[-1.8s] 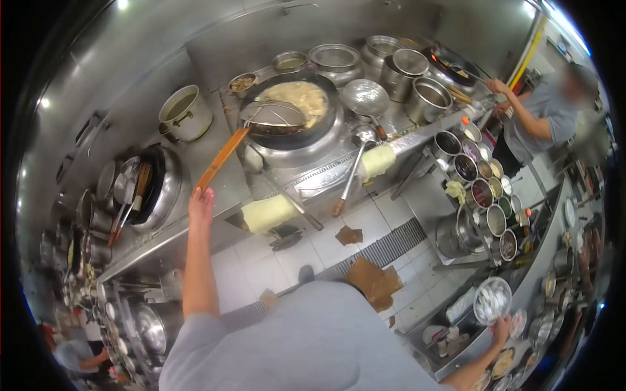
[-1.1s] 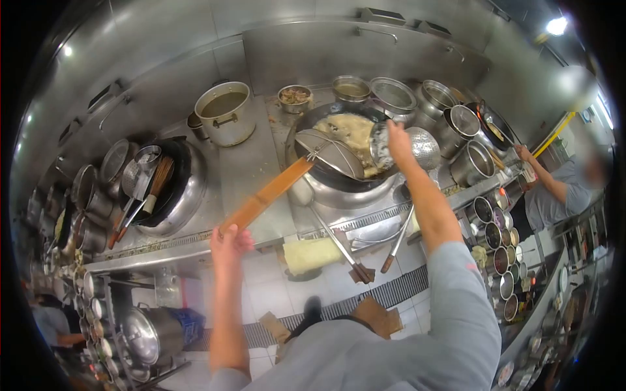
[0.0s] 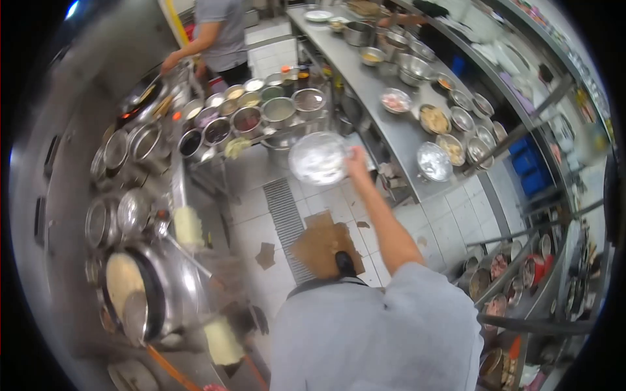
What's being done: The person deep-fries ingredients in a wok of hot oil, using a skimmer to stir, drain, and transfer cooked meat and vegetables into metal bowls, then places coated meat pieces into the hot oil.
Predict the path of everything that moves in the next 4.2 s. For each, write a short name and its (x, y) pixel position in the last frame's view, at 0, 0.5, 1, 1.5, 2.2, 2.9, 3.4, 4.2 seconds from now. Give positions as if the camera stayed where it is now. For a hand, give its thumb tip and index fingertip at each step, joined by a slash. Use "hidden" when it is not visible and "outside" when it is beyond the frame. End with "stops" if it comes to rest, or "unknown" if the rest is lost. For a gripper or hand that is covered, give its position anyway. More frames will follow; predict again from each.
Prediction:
flour-coated steel bowl: (320, 158) (439, 164) (439, 102) (441, 91) hidden hidden hidden hidden
steel bowl of pink raw meat: (395, 101) (395, 101) (395, 101) (395, 101) (420, 158) (425, 168) stops
large steel bowl of golden chunks: (434, 119) (434, 119) (434, 119) (434, 119) (434, 119) (408, 131) stops
small steel bowl of floured yellow pieces: (450, 150) (450, 150) (450, 150) (450, 150) (450, 150) (450, 139) (393, 95) (390, 104)
left hand: (201, 382)/(198, 373) (222, 298)/(221, 296) (228, 292)/(227, 291) (222, 264)/(218, 265) (418, 99)/(417, 96) (397, 132)/(393, 131) (391, 123)/(390, 126) (310, 201)/(306, 201)
right hand: (345, 156)/(348, 147) (452, 172)/(457, 166) (448, 114)/(446, 113) (427, 102)/(424, 105) (432, 160)/(432, 161) (456, 147)/(455, 149) (406, 97)/(403, 97) (395, 130)/(392, 122)

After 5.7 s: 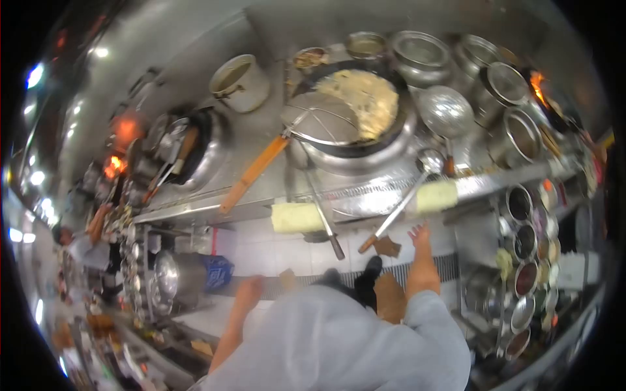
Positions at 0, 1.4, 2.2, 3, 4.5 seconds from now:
large wire skimmer with wooden handle: (291, 132) (291, 132) (291, 132) (291, 132) (280, 124)
fine mesh strainer with metal handle: (507, 82) (507, 82) (507, 83) (475, 55) (377, 79)
left hand: (261, 283)/(260, 276) (271, 211)/(269, 208) (271, 283)/(271, 280) (195, 213)/(199, 210) (203, 176)/(210, 166)
right hand: (425, 218)/(422, 218) (295, 250)/(295, 242) (500, 97)/(497, 97) (482, 151)/(487, 139) (353, 133)/(356, 127)

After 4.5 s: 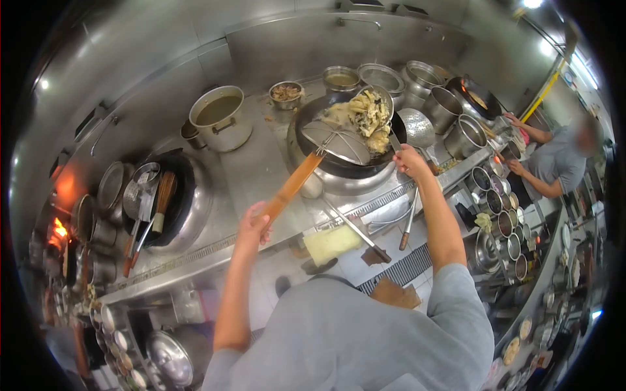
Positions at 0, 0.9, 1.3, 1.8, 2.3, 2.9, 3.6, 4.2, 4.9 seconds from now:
large wire skimmer with wooden handle: (322, 152) (311, 145) (313, 149) (314, 150) (316, 148) (319, 149) (316, 152) (321, 151) (305, 139)
fine mesh strainer with metal handle: (373, 109) (369, 116) (362, 107) (358, 86) (360, 81) (268, 57) (251, 88) (281, 62) (349, 122)
left hand: (268, 215)/(264, 203) (238, 194)/(239, 183) (248, 203)/(247, 193) (248, 205)/(249, 195) (246, 204)/(248, 194) (248, 207)/(251, 196) (249, 210)/(252, 198) (258, 210)/(260, 196) (226, 186)/(228, 172)
right hand: (397, 152)/(396, 147) (387, 161)/(385, 161) (380, 157)/(379, 153) (383, 153)/(385, 146) (380, 151)/(383, 145) (299, 90)/(302, 83) (287, 93)/(290, 94) (343, 112)/(344, 108) (378, 158)/(377, 159)

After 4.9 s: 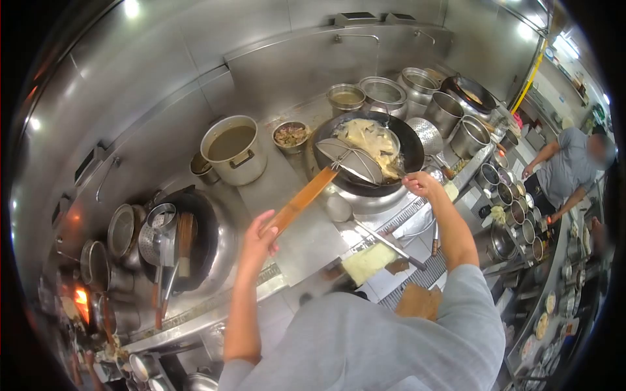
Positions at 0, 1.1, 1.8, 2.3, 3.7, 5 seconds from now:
fine mesh strainer with metal handle: (383, 147) (384, 112) (294, 96) (412, 133) (373, 102) (288, 110)
left hand: (276, 228)/(273, 212) (298, 249)/(295, 234) (305, 249)/(303, 236) (279, 224)/(275, 206) (293, 248)/(293, 232) (297, 247)/(295, 232)
right hand: (406, 175)/(406, 176) (408, 163)/(409, 159) (333, 135)/(335, 129) (427, 178)/(426, 174) (399, 162)/(399, 157) (329, 130)/(327, 125)

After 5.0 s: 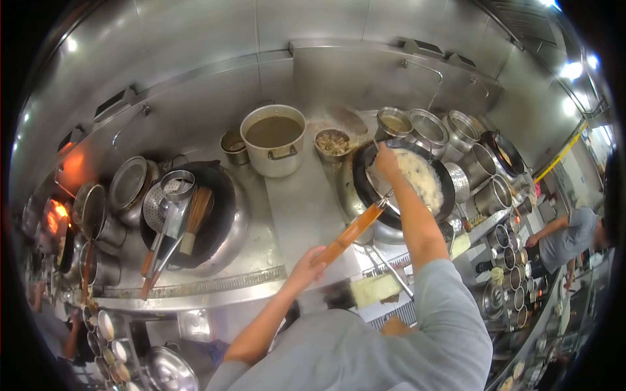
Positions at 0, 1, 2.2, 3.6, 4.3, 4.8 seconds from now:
fine mesh strainer with metal handle: (347, 120) (441, 201) (443, 157) (441, 201) (435, 161) (436, 147)
left hand: (324, 263)/(324, 247) (322, 242)/(322, 222) (328, 265)/(330, 246) (319, 243)/(323, 223) (324, 265)/(328, 247) (322, 263)/(325, 246)
right hand: (382, 154)/(381, 149) (437, 233)/(435, 233) (448, 219)/(447, 212) (437, 233)/(435, 232) (443, 217)/(444, 213) (441, 203)/(442, 200)

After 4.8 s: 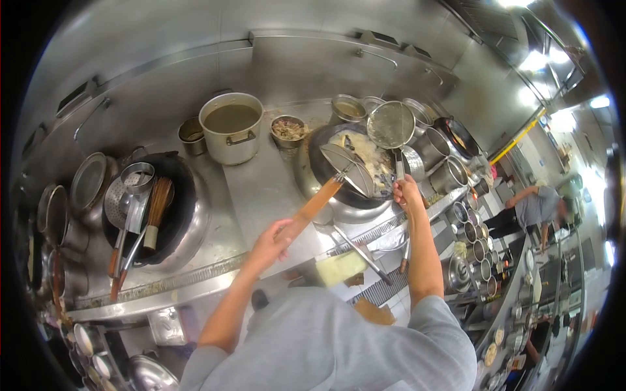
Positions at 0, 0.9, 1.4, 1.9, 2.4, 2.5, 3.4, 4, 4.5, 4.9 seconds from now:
large wire skimmer with wooden handle: (341, 177) (346, 169) (354, 163) (349, 176) (349, 176) (348, 176) (342, 176) (356, 176) (364, 175) (377, 168)
fine mesh strainer with metal handle: (390, 125) (407, 136) (380, 166) (392, 144) (406, 137) (406, 139) (314, 104) (407, 148) (408, 162) (390, 165)
left hand: (288, 237)/(290, 221) (291, 224)/(291, 207) (286, 207)/(286, 191) (288, 231)/(287, 215) (289, 232)/(288, 217) (288, 233)/(287, 216) (297, 241)/(299, 224) (297, 241)/(296, 224) (304, 234)/(303, 216) (321, 196)/(319, 177)
right hand: (398, 177)/(399, 174) (409, 183)/(412, 177) (394, 190)/(393, 190) (406, 195)/(406, 192) (412, 193)/(413, 188) (411, 192)/(412, 188) (346, 144)/(347, 138) (398, 204)/(400, 206) (412, 203)/(411, 200) (402, 194)/(403, 194)

